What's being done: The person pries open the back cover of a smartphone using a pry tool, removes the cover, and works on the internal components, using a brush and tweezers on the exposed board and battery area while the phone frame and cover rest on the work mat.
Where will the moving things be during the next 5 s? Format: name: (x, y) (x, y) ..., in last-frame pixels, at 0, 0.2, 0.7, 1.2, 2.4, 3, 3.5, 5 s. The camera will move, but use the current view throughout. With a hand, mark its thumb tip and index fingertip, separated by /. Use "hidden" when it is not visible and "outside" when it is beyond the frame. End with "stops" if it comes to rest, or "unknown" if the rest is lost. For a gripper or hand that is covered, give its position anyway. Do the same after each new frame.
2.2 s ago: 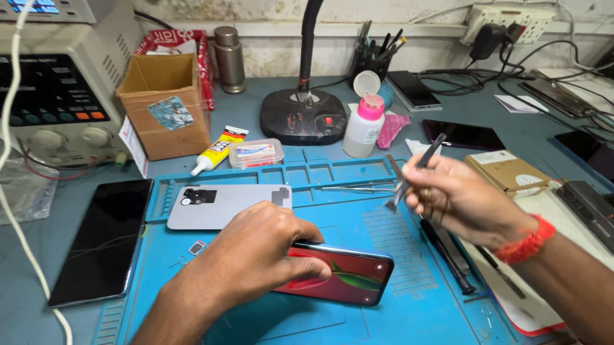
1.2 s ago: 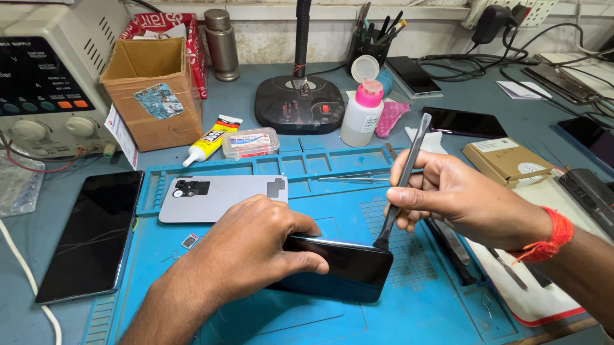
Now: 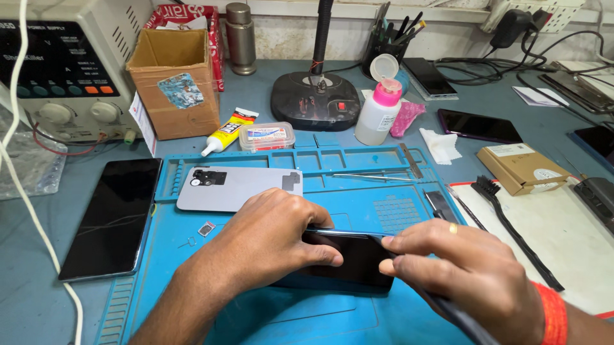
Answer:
blue-framed smartphone: (343, 262) (347, 258) (359, 185) (343, 171) (319, 213) (337, 219) (317, 215) (313, 212)
black pry tool: (449, 309) (442, 318) (460, 237) (491, 162) (447, 61) (435, 78) (430, 84) (399, 120)
left hand: (337, 264)/(326, 238) (337, 260)/(324, 237) (361, 203)/(341, 200) (343, 193)/(322, 199) (378, 243)/(331, 140) (358, 260)/(358, 176) (358, 217)/(311, 167) (304, 189)/(290, 162)
right hand: (396, 277)/(398, 261) (394, 281)/(393, 262) (417, 222)/(450, 214) (458, 155)/(466, 156) (422, 63)/(428, 68) (419, 72)/(415, 80) (429, 72)/(425, 83) (390, 119)/(389, 120)

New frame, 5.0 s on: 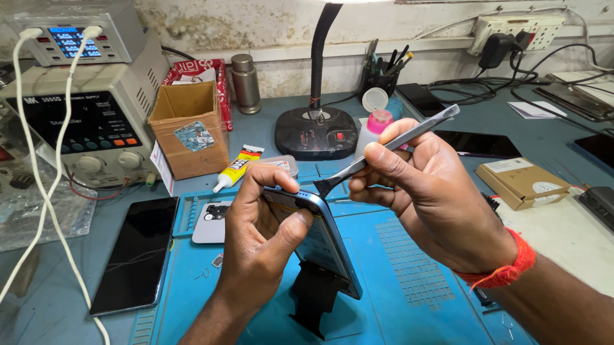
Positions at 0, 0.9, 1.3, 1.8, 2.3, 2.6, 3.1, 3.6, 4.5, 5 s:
blue-framed smartphone: (317, 238) (317, 239) (315, 238) (306, 240) (300, 236) (299, 236) (298, 239) (297, 239) (314, 243) (324, 230)
black pry tool: (389, 148) (439, 165) (431, 176) (417, 182) (401, 167) (389, 164) (393, 178) (386, 186) (380, 160) (436, 181)
left hand: (307, 216)/(293, 192) (308, 216)/(303, 190) (303, 217)/(300, 189) (288, 221)/(282, 194) (286, 213)/(272, 198) (283, 212)/(272, 197) (281, 213)/(270, 198) (280, 216)/(271, 198) (299, 227)/(287, 201) (318, 223)/(304, 169)
right hand: (379, 148)/(380, 148) (389, 181)/(411, 162) (385, 188)/(409, 170) (371, 198)/(392, 179) (359, 187)/(379, 167) (358, 182)/(372, 164) (364, 197)/(378, 183) (366, 205)/(374, 192) (374, 170)/(375, 154) (412, 206)/(395, 165)

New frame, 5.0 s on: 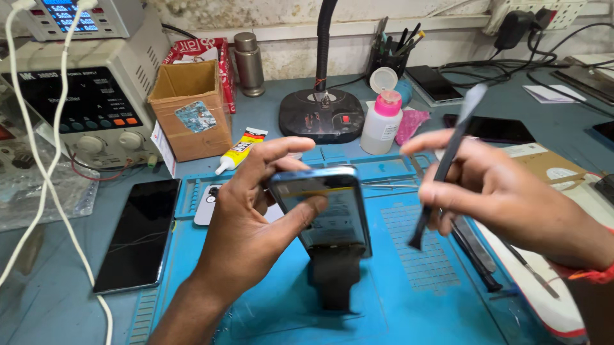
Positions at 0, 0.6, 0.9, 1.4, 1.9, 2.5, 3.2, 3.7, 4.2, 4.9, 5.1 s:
blue-framed smartphone: (328, 215) (333, 192) (363, 237) (372, 246) (366, 224) (356, 210) (325, 187) (316, 206) (315, 216) (310, 211) (319, 219)
black pry tool: (446, 165) (395, 242) (422, 292) (422, 292) (422, 292) (422, 292) (422, 292) (422, 292) (422, 292) (422, 292) (395, 254)
left hand: (323, 207)/(309, 151) (333, 219)/(327, 127) (394, 272)/(376, 171) (413, 311)/(375, 193) (414, 259)/(368, 176) (400, 244)/(346, 156) (371, 215)/(306, 132) (353, 212)/(306, 145) (323, 204)/(299, 151) (334, 187)/(308, 179) (360, 205)/(324, 181)
right hand: (420, 192)/(403, 150) (386, 234)/(393, 212) (399, 224)/(371, 220) (396, 245)/(380, 237) (400, 254)/(402, 239) (379, 253)/(360, 212) (358, 218)/(335, 172) (353, 202)/(331, 159) (342, 208)/(327, 162) (366, 200)/(388, 195) (378, 243)/(399, 238)

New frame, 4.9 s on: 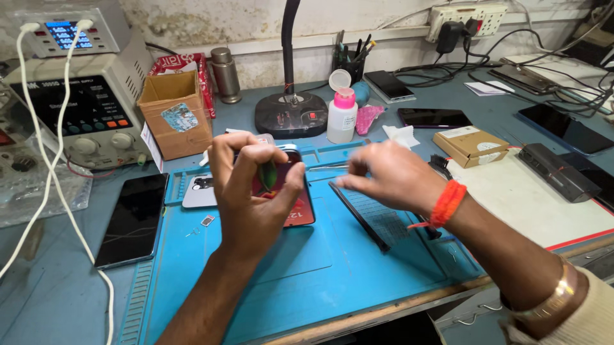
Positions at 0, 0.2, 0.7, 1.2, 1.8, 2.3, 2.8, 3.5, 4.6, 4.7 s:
blue-framed smartphone: (283, 189) (291, 193) (293, 204) (292, 210) (282, 210) (306, 223) (306, 223) (304, 222) stops
black pry tool: (359, 217) (356, 218) (408, 67) (390, 65) (377, 77) (323, 120) (324, 117) (334, 97) (342, 114) (349, 111)
left hand: (303, 168)/(279, 160) (325, 181)/(292, 160) (292, 168)/(259, 164) (296, 181)/(260, 171) (263, 159)/(242, 164) (267, 158)/(267, 164) (265, 158)/(268, 165) (266, 157)/(268, 164) (280, 156)/(272, 161) (280, 156)/(272, 161)
right hand: (336, 185)/(355, 180) (351, 225)/(370, 220) (392, 69)/(400, 65) (371, 61)/(382, 58) (374, 63)/(373, 69) (321, 119)/(322, 119) (314, 121)/(320, 118) (299, 130)/(317, 110) (300, 141)/(322, 120) (307, 137)/(326, 116)

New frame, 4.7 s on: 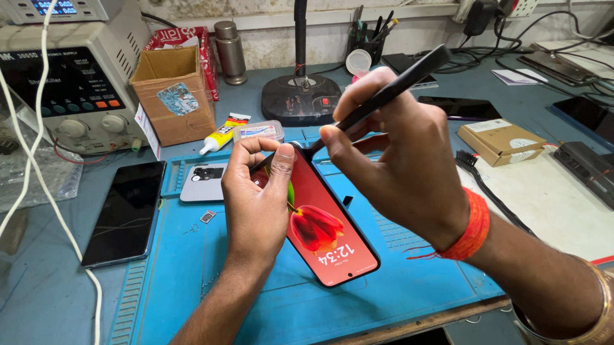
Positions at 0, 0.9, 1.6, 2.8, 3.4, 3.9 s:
black pry tool: (376, 100) (419, 48) (363, 82) (367, 81) (366, 96) (365, 121)
right hand: (322, 128)/(346, 105) (390, 43)/(395, 43) (358, 80)/(357, 88) (328, 112)/(338, 103) (315, 130)/(332, 116) (317, 146)/(329, 135)

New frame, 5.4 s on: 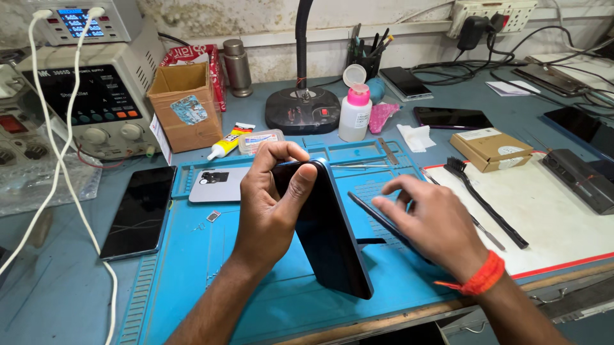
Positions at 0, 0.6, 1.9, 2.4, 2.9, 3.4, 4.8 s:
blue-framed smartphone: (324, 228) (315, 210) (324, 216) (344, 227) (346, 229) (356, 234) (357, 239)
left hand: (315, 168)/(306, 164) (297, 151)/(292, 146) (308, 158)/(301, 150) (353, 175)/(344, 157) (357, 180)/(347, 162) (362, 174)/(342, 172) (366, 183)/(346, 170)
right hand: (380, 202)/(388, 194) (407, 191)/(404, 196) (408, 185)/(405, 186) (374, 170)/(350, 161) (379, 179)/(354, 172) (375, 191)/(354, 173) (378, 185)/(353, 176)

